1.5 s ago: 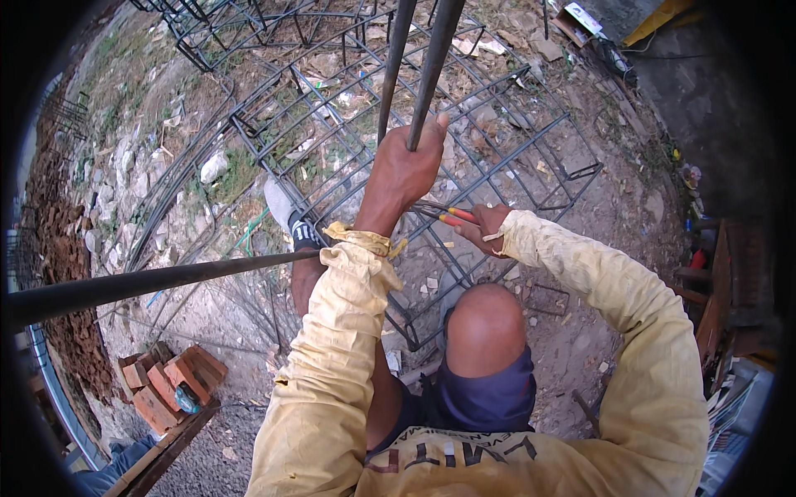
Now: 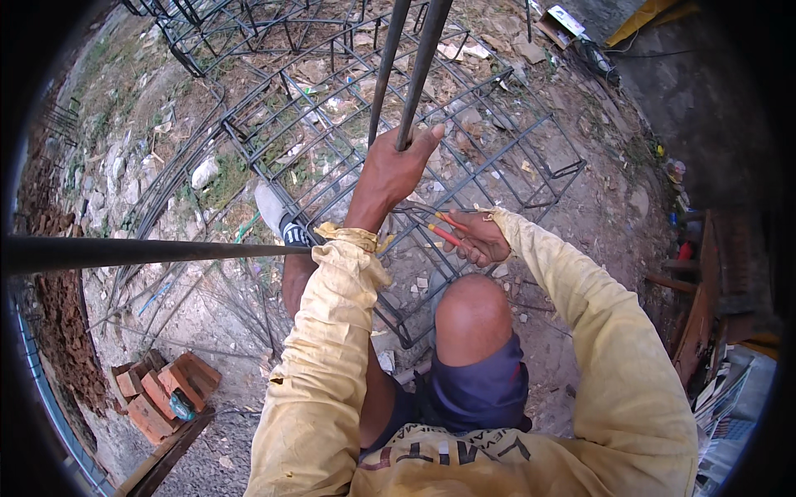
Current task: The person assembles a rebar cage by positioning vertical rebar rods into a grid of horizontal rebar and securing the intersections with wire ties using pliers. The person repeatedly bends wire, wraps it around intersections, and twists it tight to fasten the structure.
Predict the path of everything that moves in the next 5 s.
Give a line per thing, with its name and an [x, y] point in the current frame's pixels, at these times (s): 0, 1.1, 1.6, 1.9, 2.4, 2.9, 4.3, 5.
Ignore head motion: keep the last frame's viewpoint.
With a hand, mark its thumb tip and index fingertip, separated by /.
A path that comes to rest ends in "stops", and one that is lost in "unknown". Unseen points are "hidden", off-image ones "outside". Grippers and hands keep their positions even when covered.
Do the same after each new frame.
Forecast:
pliers with orange and yellow handles: [438, 225] [425, 213] [428, 216] [438, 212] [441, 217] [437, 235] [482, 299] [636, 277]
long rebar rod with bent end: [420, 75] [396, 92] stops
left hand: [438, 133]/[414, 162] [414, 254]/[392, 250] [428, 329]/[413, 321] [425, 319]/[420, 316] [432, 316]/[430, 315] [432, 323]/[428, 320] [456, 310]/[454, 302] [383, 322]/[390, 314]
right hand: [446, 209]/[445, 245] [429, 238]/[444, 228] [445, 231]/[460, 200] [441, 214]/[467, 208] [441, 216]/[461, 227] [436, 227]/[459, 236] [487, 311]/[490, 300] [651, 255]/[644, 244]

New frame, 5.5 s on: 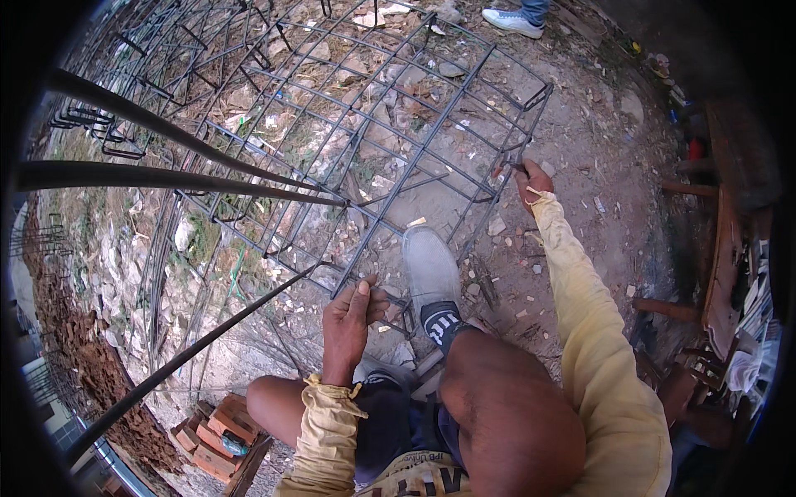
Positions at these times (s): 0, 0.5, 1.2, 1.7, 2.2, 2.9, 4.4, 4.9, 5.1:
pliers with orange and yellow handles: [507, 170] [495, 181] stops
long rebar rod with bent end: [199, 183] [199, 183] [260, 266] [304, 285] [285, 289] [256, 204] stops
short thin tie wire: hidden [418, 225] hidden hidden hidden [420, 197] [404, 209] [415, 205] [413, 206]
left hand: [368, 285]/[379, 280] [410, 218]/[418, 221] [362, 207]/[370, 227] [361, 207]/[370, 221] [364, 207]/[371, 222] [423, 236]/[404, 227] [475, 253]/[456, 253] [411, 219]/[404, 217] [408, 218]/[403, 216]
right hand: [523, 169]/[525, 161] [439, 235]/[432, 231] [421, 209]/[428, 207] [400, 196]/[399, 197] [400, 199]/[397, 200] [425, 188]/[422, 186] [411, 213]/[397, 219] [417, 209]/[416, 226] [418, 216]/[425, 229]

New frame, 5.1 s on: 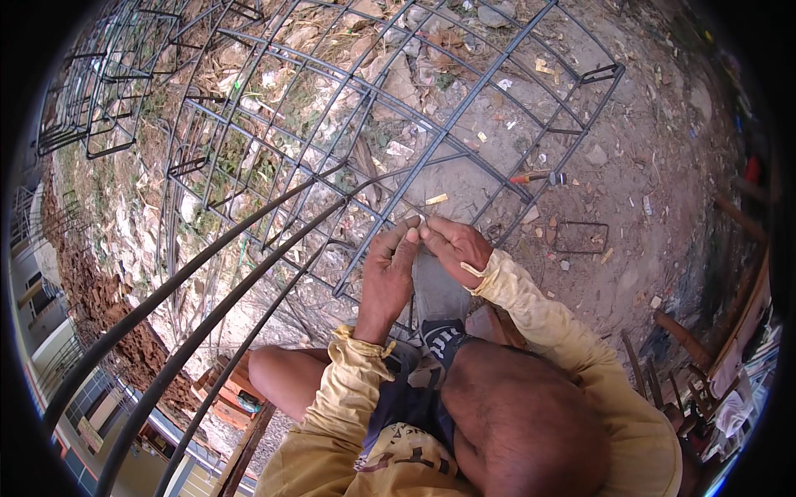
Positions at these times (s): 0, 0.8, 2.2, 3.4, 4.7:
long rebar rod with bent end: [201, 327] [201, 327] [201, 327] [311, 305] [293, 290]
short thin tie wire: [420, 216] [426, 225] [385, 174] [379, 182] [379, 187]
left hand: [411, 235]/[410, 222] [403, 221]/[412, 210] [327, 216]/[335, 225] [373, 199]/[371, 195] [371, 189]/[377, 192]
right hand: [424, 234]/[432, 244] [436, 241]/[422, 264] [401, 178]/[388, 171] [390, 178]/[384, 178] [387, 196]/[387, 186]

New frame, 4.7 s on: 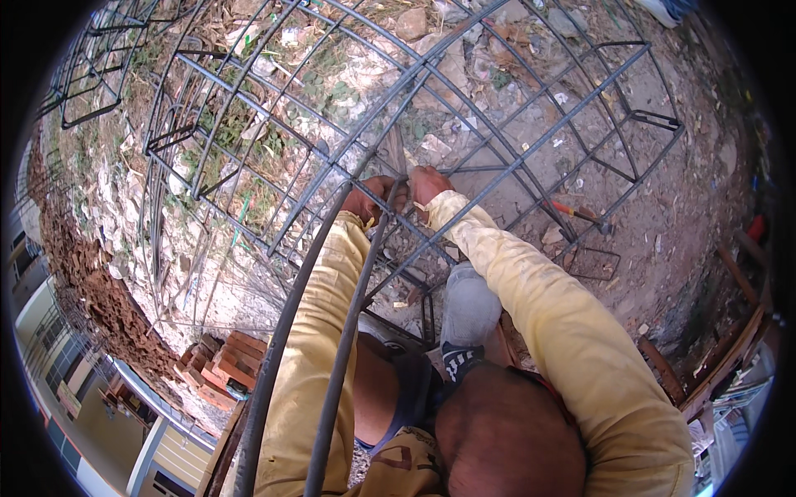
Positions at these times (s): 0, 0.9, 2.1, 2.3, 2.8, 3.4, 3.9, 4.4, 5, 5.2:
pliers with orange and yellow handles: [576, 214] [576, 214] [576, 214] [576, 214] [576, 214] [661, 256] [550, 278] [469, 203] [445, 203] [453, 194]
long rebar rod with bent end: [345, 348] [354, 338] [345, 334] [342, 313] [324, 298] [327, 326] [327, 338] stops
left hand: [399, 183]/[405, 187] [412, 173]/[411, 185] [407, 180]/[410, 186] [410, 183]/[415, 188] [403, 170]/[403, 180] [393, 179]/[398, 177] [391, 178]/[398, 170] [409, 181]/[419, 175] [405, 187]/[411, 181] [398, 189]/[408, 185]
right hand: [415, 193]/[417, 181] [432, 210]/[433, 201] [415, 196]/[417, 199] [437, 194]/[433, 202] [594, 250]/[603, 239] [660, 265]/[661, 255] [540, 288]/[535, 271] [464, 229]/[462, 193] [458, 230]/[447, 198] [464, 225]/[449, 195]

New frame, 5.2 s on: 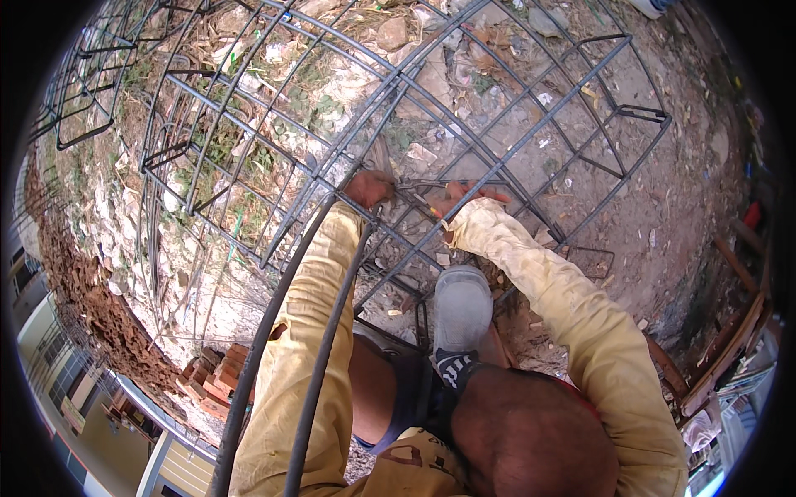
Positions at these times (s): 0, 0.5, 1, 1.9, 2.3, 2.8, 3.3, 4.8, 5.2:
pliers with orange and yellow handles: [438, 201] [436, 195] [449, 197] [438, 214] [441, 214] [437, 209] [441, 214] [429, 221] [432, 214]
left hand: [385, 199]/[395, 195] [391, 197]/[398, 187] [396, 191]/[400, 183] [391, 189]/[398, 182] [389, 187]/[398, 186] [387, 186]/[397, 183] [389, 186]/[399, 180] [385, 199]/[390, 183] [344, 215]/[353, 221]
right hand: [451, 231]/[434, 203] [451, 213]/[444, 198] [451, 212]/[464, 210] [451, 218]/[447, 235] [444, 242]/[458, 234] [449, 232]/[468, 207] [445, 219]/[453, 235] [440, 215]/[438, 244] [439, 225]/[458, 231]

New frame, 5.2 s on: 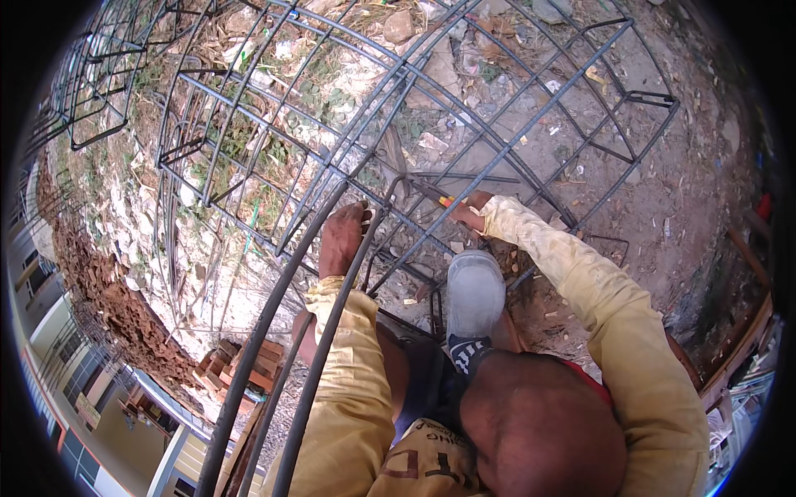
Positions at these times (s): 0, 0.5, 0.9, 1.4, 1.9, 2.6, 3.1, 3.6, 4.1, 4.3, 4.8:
pliers with orange and yellow handles: [445, 201] [449, 206] [453, 205] [449, 206] [468, 160] [507, 246] [559, 250] [629, 182] [598, 177] stops
left hand: [358, 203]/[367, 210] [439, 281]/[443, 281] [436, 259]/[447, 261] [431, 197]/[456, 194] [434, 182]/[459, 180] [436, 207]/[425, 199] [440, 204]/[426, 197] [451, 199]/[443, 189] [443, 192]/[443, 185] stops
right hand: [453, 213]/[472, 219] [452, 213]/[454, 220] [457, 208]/[463, 224] [455, 209]/[463, 220] [472, 206]/[483, 221] [534, 305]/[541, 308] [568, 274]/[576, 257] [631, 211]/[630, 212] [507, 233]/[505, 225] [455, 215]/[461, 200] [453, 201]/[451, 199]

